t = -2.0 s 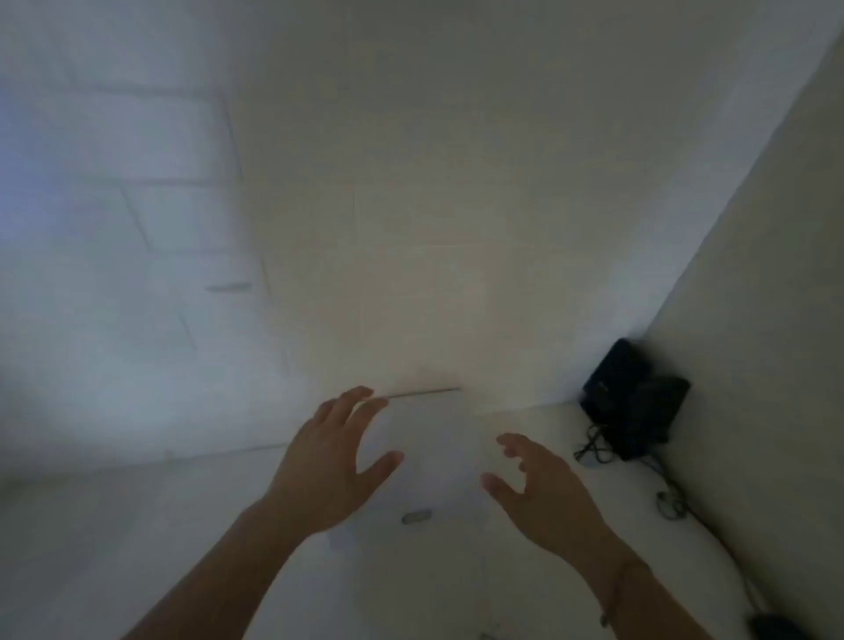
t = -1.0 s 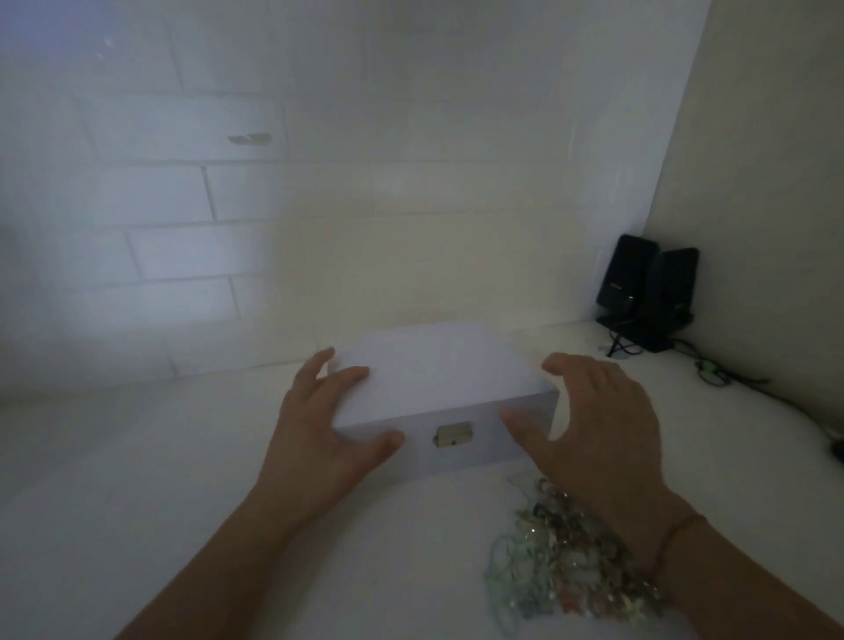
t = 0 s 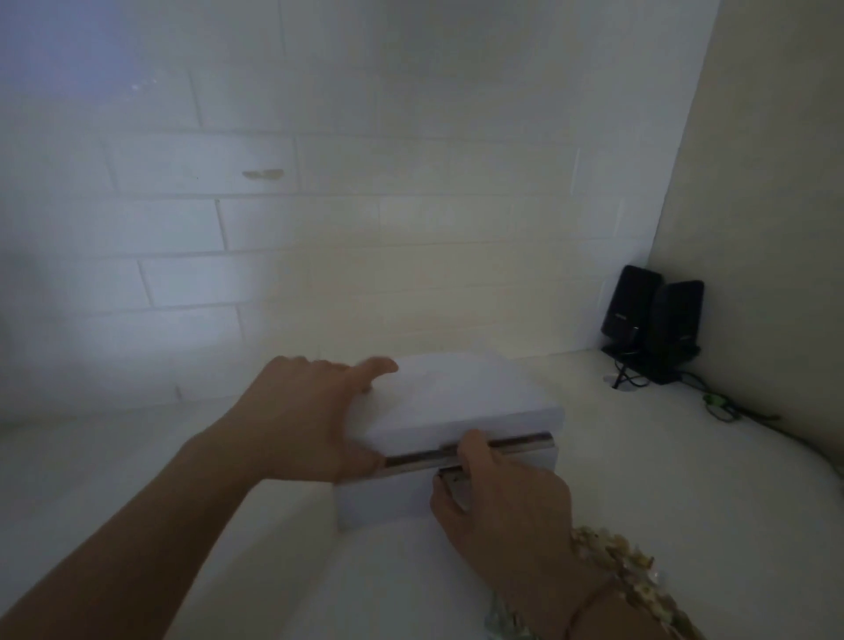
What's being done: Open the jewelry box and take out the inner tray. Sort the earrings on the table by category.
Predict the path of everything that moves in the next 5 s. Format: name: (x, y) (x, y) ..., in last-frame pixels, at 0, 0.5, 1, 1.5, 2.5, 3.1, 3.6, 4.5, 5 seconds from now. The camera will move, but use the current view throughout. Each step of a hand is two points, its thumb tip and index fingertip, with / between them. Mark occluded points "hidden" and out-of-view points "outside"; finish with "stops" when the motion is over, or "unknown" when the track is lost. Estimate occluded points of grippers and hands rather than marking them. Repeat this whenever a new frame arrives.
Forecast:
white jewelry box: (446, 435) (430, 406) (418, 380) (423, 375) (423, 375) (423, 375) (440, 408) (465, 386) (465, 386)
jewelry box inner tray: hidden (439, 421) (427, 427) (439, 427) (416, 391) (635, 346) (653, 431) (657, 455) (657, 455)
pile of assorted earrings: (620, 567) (620, 567) (620, 567) (620, 567) (620, 567) (620, 567) (620, 567) (593, 617) (580, 638)
left hand: (388, 453)/(401, 348) (333, 323)/(331, 319) (350, 370)/(336, 348) (349, 374)/(334, 327) (329, 341)/(338, 343) (442, 443)/(447, 416) (438, 505)/(451, 472) (589, 539)/(563, 459) (521, 488)/(541, 493)
right hand: (436, 482)/(460, 464) (439, 482)/(456, 460) (382, 408)/(389, 399) (379, 401)/(398, 404) (481, 349)/(510, 318) (714, 379)/(714, 369) (726, 429)/(745, 427) (585, 556)/(544, 497) outside/(500, 588)

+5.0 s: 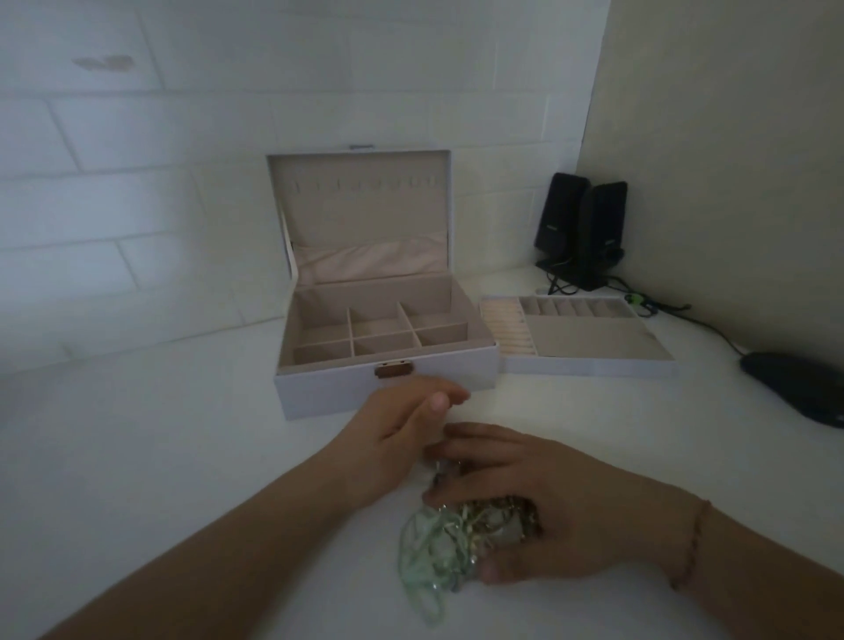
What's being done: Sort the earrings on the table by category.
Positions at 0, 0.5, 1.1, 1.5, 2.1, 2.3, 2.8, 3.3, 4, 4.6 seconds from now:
pile of assorted earrings: (498, 517) (556, 570) (576, 559) (576, 559) (559, 597) (578, 570) (578, 570) (578, 570) (578, 570) (596, 617)
mint green ribbon earrings: (435, 552) (501, 617) (497, 446) (455, 360) (373, 326) (421, 359) (409, 401) (463, 417) (440, 418) (440, 418)
twisted gold wire earring: hidden hidden (448, 511) (448, 511) (448, 511) (448, 511) (448, 511) (448, 511) (471, 563) (453, 532)
left hand: (438, 391)/(465, 396) (440, 391)/(464, 404) (468, 331)/(581, 409) (438, 352)/(454, 374) (357, 282)/(369, 304) (416, 351)/(433, 351) (400, 418)/(424, 385) (428, 436)/(453, 418) (461, 563)/(479, 532) (454, 509)/(465, 496)
right hand: (468, 563)/(421, 487) (532, 638)/(473, 567) (507, 364)/(487, 376) (531, 358)/(521, 343) (444, 542)/(465, 524) (456, 564)/(477, 545) (505, 475)/(504, 484) (533, 465)/(500, 458) (546, 566)/(530, 547) (525, 626)/(513, 572)

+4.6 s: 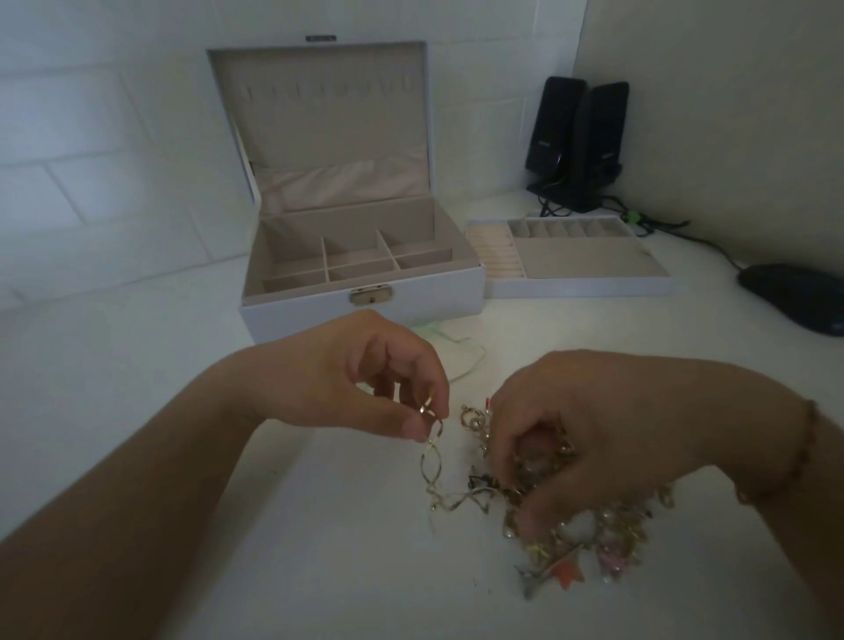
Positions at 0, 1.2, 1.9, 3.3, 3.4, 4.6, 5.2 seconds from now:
pile of assorted earrings: (580, 521) (561, 488) stops
twisted gold wire earring: (431, 449) (404, 352) (402, 317) (422, 343) (413, 359) hidden (498, 343)
twisted gold wire earring: hidden (492, 401) (476, 346) (462, 321) (453, 326) (515, 318) (506, 321)
left hand: (434, 429)/(446, 416) (408, 351)/(443, 365) (455, 316)/(441, 337) (448, 291)/(477, 315) (429, 266)/(480, 314) (470, 378)/(480, 353) (401, 340)/(418, 330)
right hand: (506, 534)/(496, 486) (495, 388)/(506, 415) (481, 290)/(464, 351) (475, 310)/(477, 311) (464, 315)/(468, 322) (540, 302)/(534, 310) (493, 328)/(490, 309)

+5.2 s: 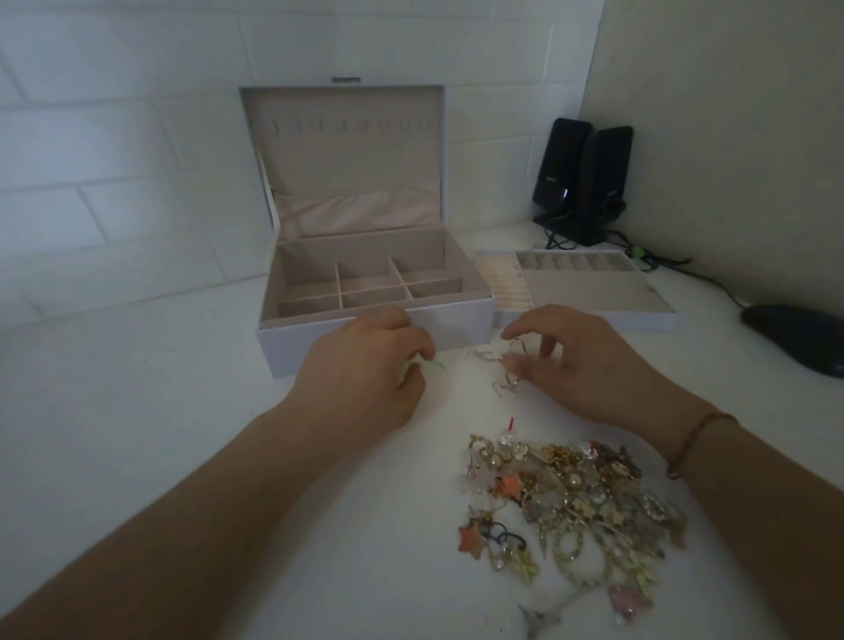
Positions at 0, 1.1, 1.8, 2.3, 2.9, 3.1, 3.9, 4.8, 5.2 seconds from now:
twisted gold wire earring: (508, 373) (488, 364) stops
large textured gold hoop earring: (568, 545) (568, 545) (568, 545) (568, 545) (568, 545) (568, 545) (544, 558) (504, 403) (491, 410)
small gold ring earring: hidden (478, 455) (472, 449) (467, 429) (467, 408) (470, 420) (473, 454) (471, 465) (471, 465)
left hand: (413, 368)/(430, 358) (478, 449)/(490, 443) (467, 450)/(470, 442) (480, 418)/(488, 420) (475, 408)/(486, 406) (478, 432)/(488, 419) (475, 458)/(486, 452) (507, 403)/(495, 408) (502, 392)/(523, 406)
right hand: (503, 358)/(500, 339) (532, 444)/(522, 441) (595, 448)/(581, 440) (576, 468)/(581, 461) (519, 540)/(487, 524) (559, 559)/(525, 548) (516, 546)/(500, 537) (542, 380)/(533, 382) (586, 482)/(553, 443)

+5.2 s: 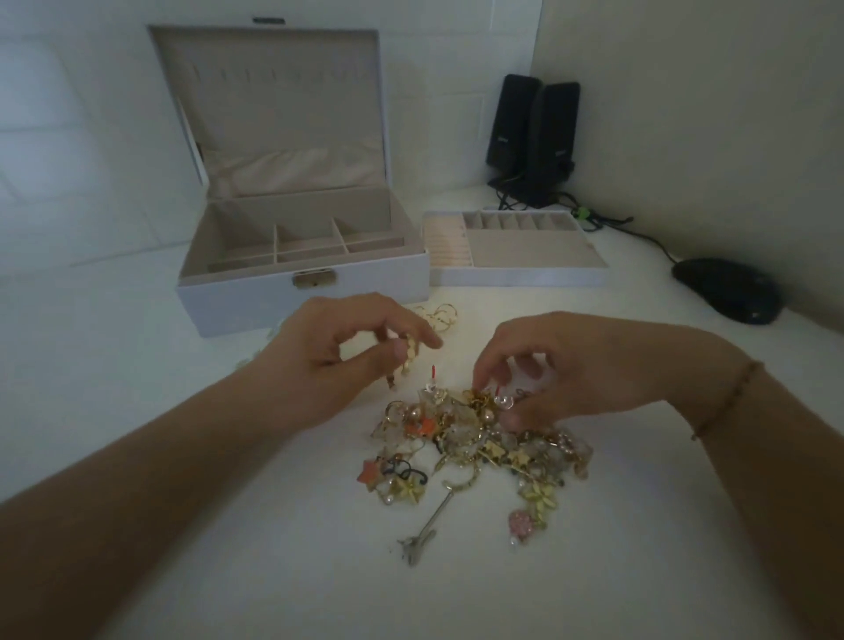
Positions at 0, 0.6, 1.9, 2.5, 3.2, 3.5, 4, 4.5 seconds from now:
pile of assorted earrings: (485, 442) (506, 450) (466, 453) (469, 453) (495, 455) (495, 455) (495, 455) (494, 463)
large textured gold hoop earring: (406, 356) (426, 434) (401, 330) (405, 340) (403, 351) (404, 358) (392, 382) (339, 429)
left hand: (413, 337)/(432, 350) (446, 406)/(455, 421) (398, 324)/(410, 322) (404, 334)/(414, 332) (409, 337)/(417, 332) (413, 345)/(417, 341) (403, 370)/(413, 366) (361, 419)/(377, 411)
right hand: (498, 423)/(472, 389) (542, 406)/(502, 373) (461, 473)/(443, 449) (477, 481)/(426, 430) (542, 388)/(515, 369) (555, 447)/(516, 405) (549, 395)/(540, 395) (513, 434)/(507, 428)

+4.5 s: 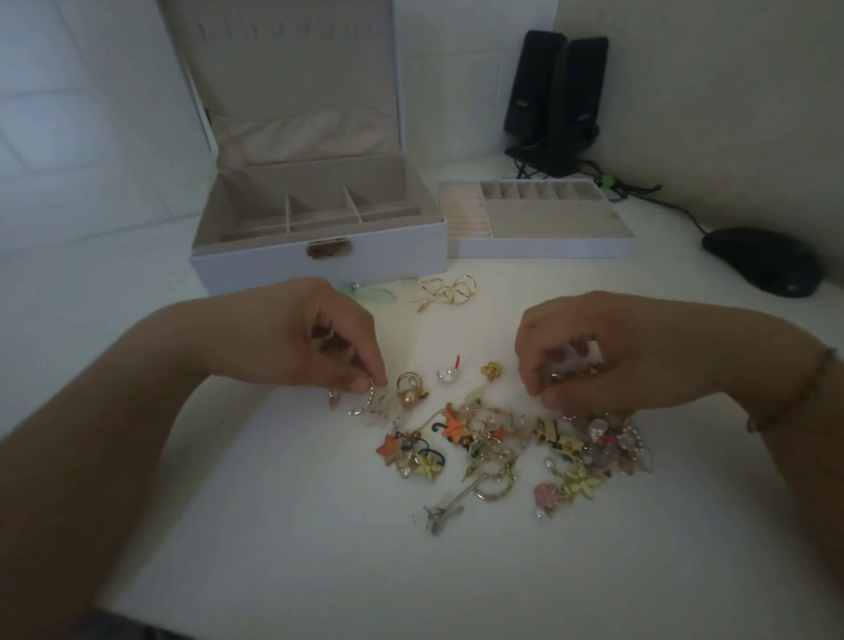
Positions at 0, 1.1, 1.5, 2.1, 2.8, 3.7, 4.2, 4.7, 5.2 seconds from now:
large textured gold hoop earring: (359, 400) (363, 408) (372, 409) (386, 410) (384, 416) (369, 418) stops
ornate gold hoop earring: hidden hidden hidden hidden (524, 467) (527, 465) (511, 472) (477, 361) (467, 295)
left hand: (381, 390)/(398, 383) (387, 408)/(419, 387) (400, 420)/(431, 386) (407, 408)/(431, 379) (403, 406)/(414, 398) (437, 399)/(432, 389) (441, 372)/(436, 369) (499, 390)/(488, 392) (451, 298)/(452, 288)
right hand: (537, 407)/(532, 400) (611, 364)/(577, 339) (614, 378)/(581, 347) (568, 404)/(530, 353) (592, 342)/(551, 330) (533, 463)/(523, 451) (516, 486)/(523, 484) (478, 366)/(488, 371) (478, 285)/(476, 292)

